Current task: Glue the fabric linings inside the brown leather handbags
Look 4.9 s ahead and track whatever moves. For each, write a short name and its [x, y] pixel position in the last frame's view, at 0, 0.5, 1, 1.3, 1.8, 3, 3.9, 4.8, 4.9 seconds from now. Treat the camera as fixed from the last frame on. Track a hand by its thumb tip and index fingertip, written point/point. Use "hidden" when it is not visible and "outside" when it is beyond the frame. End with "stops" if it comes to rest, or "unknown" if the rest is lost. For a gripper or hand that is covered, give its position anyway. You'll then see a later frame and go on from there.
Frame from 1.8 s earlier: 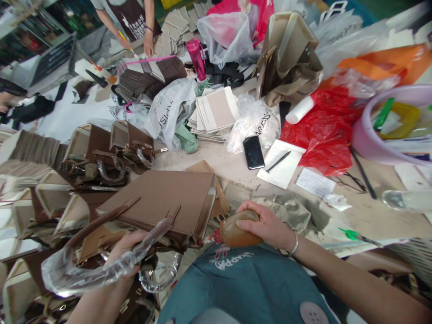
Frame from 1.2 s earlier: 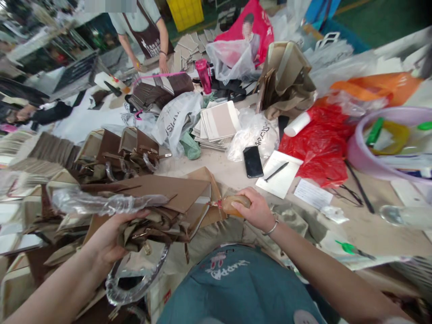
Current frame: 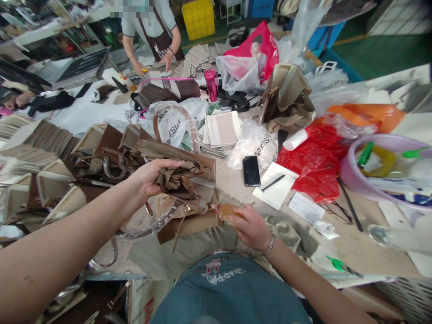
brown leather handbag with fabric lining: [177, 178] [177, 171] [179, 166] [180, 162] [181, 163] [186, 161] [187, 158] stops
amber glue squeeze bottle: [229, 213] [229, 211] [231, 206] [235, 199] [249, 174] [255, 168] [246, 180] [246, 174] [245, 174]
left hand: [183, 167]/[187, 166] [185, 161]/[191, 161] [186, 156]/[191, 156] [187, 154]/[193, 153] [187, 155]/[192, 153] [186, 152]/[193, 149] [188, 147]/[196, 146] stops
right hand: [236, 223]/[228, 219] [234, 218]/[231, 214] [235, 214]/[232, 208] [239, 206]/[236, 200] [252, 188]/[255, 179] [254, 178]/[257, 169] [246, 188]/[245, 182] [247, 183]/[248, 175] [246, 183]/[248, 175]

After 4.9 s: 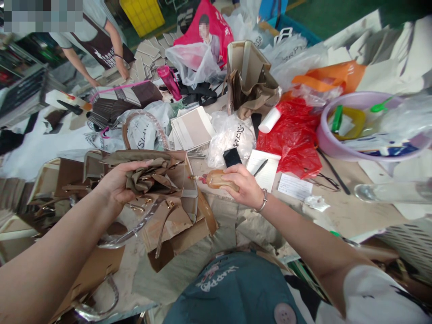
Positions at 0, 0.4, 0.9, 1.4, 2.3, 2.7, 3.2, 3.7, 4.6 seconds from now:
brown leather handbag with fabric lining: [150, 178] [149, 179] [148, 181] [148, 183] [142, 192] [118, 237] [149, 236] [169, 236] [161, 240]
amber glue squeeze bottle: [219, 179] [221, 196] [218, 192] [219, 194] [222, 202] [246, 214] [274, 236] [273, 240] [272, 247]
left hand: [150, 166]/[158, 164] [149, 168]/[157, 165] [148, 171]/[159, 166] [148, 171]/[155, 168] [144, 179]/[153, 177] [113, 222]/[122, 221] unknown
right hand: [224, 187]/[222, 180] [223, 201]/[220, 194] [225, 201]/[219, 200] [223, 202]/[221, 194] [223, 204]/[224, 197] [255, 216]/[243, 213] [280, 256]/[274, 243] unknown

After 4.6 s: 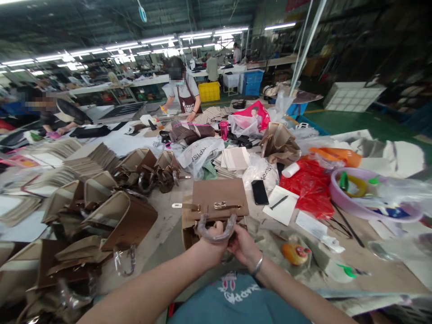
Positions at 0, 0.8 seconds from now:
left hand: [224, 247]/[232, 224] [210, 242]/[213, 236]

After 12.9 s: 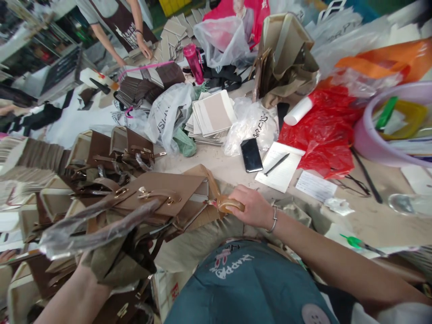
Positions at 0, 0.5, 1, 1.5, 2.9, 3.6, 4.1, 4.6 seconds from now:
brown leather handbag with fabric lining: hidden [155, 205] [154, 202] [155, 192] [154, 187] [160, 179] [161, 173] hidden
amber glue squeeze bottle: [228, 204] [230, 203] [229, 198] [231, 186] [231, 197] [235, 187] [234, 189] [238, 168]
right hand: [228, 206]/[229, 205] [237, 212]/[231, 210] [238, 207]/[231, 206] [238, 194]/[232, 191] [235, 200]/[231, 197] [236, 194]/[234, 191] [237, 194]/[233, 190] [246, 181]/[240, 175]

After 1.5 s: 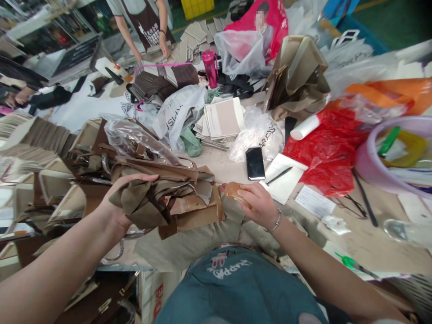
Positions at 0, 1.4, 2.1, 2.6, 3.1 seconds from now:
brown leather handbag with fabric lining: [162, 187] [162, 182] [168, 175] [170, 169] hidden
amber glue squeeze bottle: [235, 191] [234, 202] [239, 193] [238, 194] [248, 175]
left hand: [156, 182]/[161, 182] [159, 174]/[163, 175] [165, 169]/[170, 168] [169, 164]/[174, 162] unknown
right hand: [241, 200]/[235, 196] [237, 206]/[234, 202] [239, 199]/[237, 196] [241, 200]/[238, 195] [254, 187]/[250, 181]

